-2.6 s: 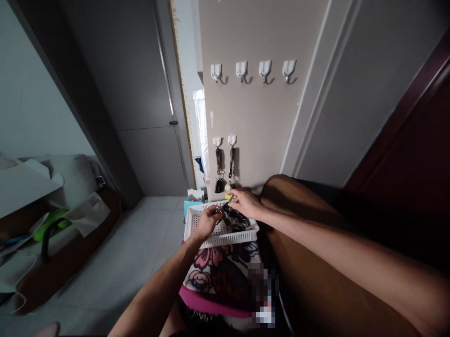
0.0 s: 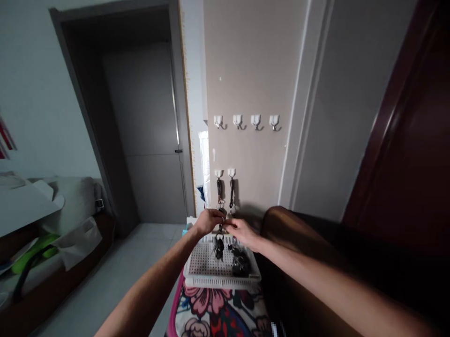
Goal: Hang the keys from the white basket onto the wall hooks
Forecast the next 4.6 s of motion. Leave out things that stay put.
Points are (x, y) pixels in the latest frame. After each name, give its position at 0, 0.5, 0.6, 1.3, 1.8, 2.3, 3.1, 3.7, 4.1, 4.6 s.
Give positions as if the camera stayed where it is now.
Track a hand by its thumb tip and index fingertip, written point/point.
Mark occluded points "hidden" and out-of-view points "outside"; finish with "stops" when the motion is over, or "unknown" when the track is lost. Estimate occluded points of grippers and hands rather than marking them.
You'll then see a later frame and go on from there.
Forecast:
large key bunch with metal clip: (219, 241) (220, 182) (221, 169) (220, 151) stops
key ring with oval black fob: hidden hidden hidden hidden hidden hidden (226, 241) (221, 221) (221, 225) (222, 212)
left hand: (221, 222)/(226, 221) (219, 170)/(219, 168) (218, 164)/(219, 160) (218, 164)/(220, 155) (226, 240)/(229, 233) (225, 259)/(229, 249) (226, 250)/(228, 246) (221, 226)/(217, 224) (221, 215)/(216, 212) (222, 202)/(222, 198)
right hand: (224, 227)/(220, 227) (220, 169)/(217, 170) (219, 155)/(217, 156) (220, 144)/(219, 145) (237, 239)/(233, 239) (238, 256)/(230, 249) (226, 234)/(225, 233) (227, 221)/(223, 219) (224, 219)/(218, 216) (224, 204)/(221, 203)

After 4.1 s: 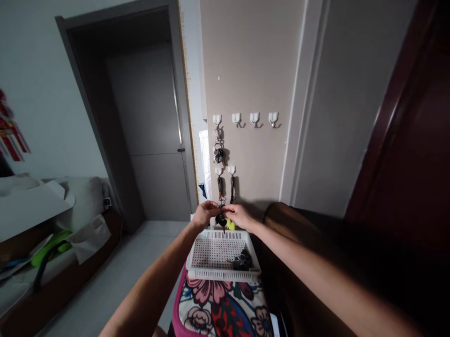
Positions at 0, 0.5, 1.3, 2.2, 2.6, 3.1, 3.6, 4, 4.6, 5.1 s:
key ring with oval black fob: (222, 220) (222, 208) hidden (237, 144) stops
small ring of black-headed keys: hidden hidden hidden hidden hidden hidden (242, 243) (241, 230) (246, 191) (258, 134)
left hand: (222, 210)/(217, 207) (223, 198)/(223, 194) (230, 152)/(233, 143) (234, 203)/(238, 196) (232, 262)/(236, 257) (235, 263)/(238, 260) (240, 268)/(241, 271) (236, 267)/(241, 270) (241, 197)/(242, 193) (246, 157)/(249, 146)
right hand: (225, 214)/(219, 212) (224, 200)/(222, 199) unknown

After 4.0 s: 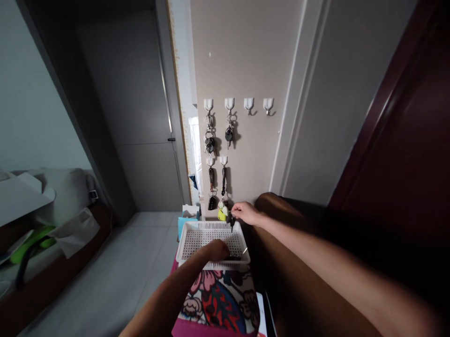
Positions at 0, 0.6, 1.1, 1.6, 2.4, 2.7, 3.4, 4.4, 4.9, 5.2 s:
small ring of black-headed keys: (232, 220) (237, 182) (251, 122) (249, 128) stops
black keys with silver clasp: hidden (236, 257) (236, 257) (236, 257) (234, 251) (234, 249) (232, 219) (235, 202) (233, 194) (232, 188)
left hand: (227, 255)/(231, 258) (232, 188)/(234, 184) (238, 147)/(241, 135) (227, 167)/(230, 156) (224, 256)/(231, 256) (224, 253)/(231, 252) (227, 219)/(227, 220) (228, 200)/(229, 200) (231, 196)/(230, 198) (228, 192)/(228, 195)
right hand: (233, 213)/(231, 216) (239, 172)/(238, 174) (253, 113)/(252, 113) (254, 129)/(252, 129) (238, 256)/(238, 257) (234, 243)/(231, 246) (231, 208)/(231, 210) (239, 192)/(239, 195) (236, 195)/(233, 185) (240, 190)/(238, 186)

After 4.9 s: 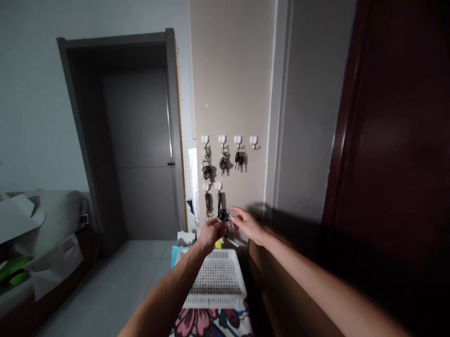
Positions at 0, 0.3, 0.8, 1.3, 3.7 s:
black keys with silver clasp: (226, 219) (225, 213) (235, 229) (241, 196) (255, 168)
left hand: (225, 221)/(224, 223) (222, 216)/(222, 220) (236, 213)/(238, 218) (238, 190)/(238, 189) (226, 285)/(230, 286)
right hand: (229, 220)/(227, 210) (233, 215)/(232, 211) (235, 204)/(235, 204) (243, 174)/(244, 176) (237, 243)/(238, 248)

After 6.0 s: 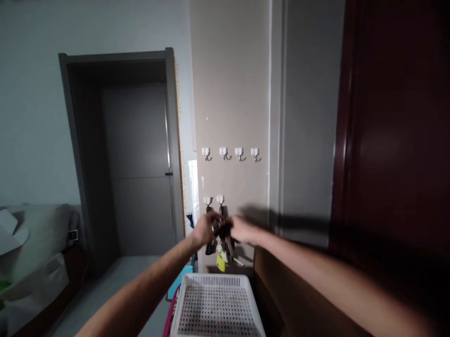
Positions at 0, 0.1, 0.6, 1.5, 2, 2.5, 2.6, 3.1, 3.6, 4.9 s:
strap keychain with yellow charm: (221, 253) (221, 253) (221, 241) (240, 325) (240, 325) (240, 325) (240, 325) (239, 319) (236, 312) (221, 253)
black key fob on braided strap: (210, 242) (210, 242) (209, 229) (200, 315) stops
left hand: (218, 225)/(225, 220) (216, 256)/(223, 251) (210, 220)/(210, 220) (215, 308)/(216, 302) (214, 310)/(215, 307) (215, 311)/(215, 305) (217, 313)/(215, 305) (217, 285)/(212, 276) (227, 287)/(225, 279) (225, 227)/(227, 223)
right hand: (227, 231)/(225, 232) (228, 257)/(225, 258) (221, 213)/(222, 217) (240, 293)/(237, 296) (233, 306)/(233, 306) (231, 310)/(228, 305) (232, 306)/(228, 303) (226, 300)/(226, 299) (223, 275)/(222, 279) (220, 209)/(222, 207)

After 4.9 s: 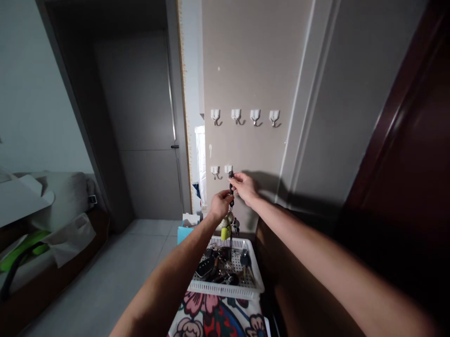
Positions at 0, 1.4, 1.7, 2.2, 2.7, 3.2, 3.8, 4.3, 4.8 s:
black key fob on braided strap: (206, 268) (206, 268) hidden hidden hidden hidden (212, 266) (219, 265) (226, 257)
left hand: (233, 196)/(234, 193) (222, 215)/(223, 207) (213, 247)/(215, 239) (210, 264)/(213, 259) (210, 264)/(209, 259) (212, 268)/(213, 263) (216, 258)/(217, 252) (219, 258)/(221, 252) (224, 264)/(223, 242)
right hand: (229, 179)/(230, 177) (230, 193)/(230, 191) (227, 240)/(226, 238) (231, 281)/(225, 275) (234, 280)/(227, 276) (231, 282)/(224, 276) (222, 263)/(218, 256) (221, 249)/(223, 254) (228, 234)/(227, 237)

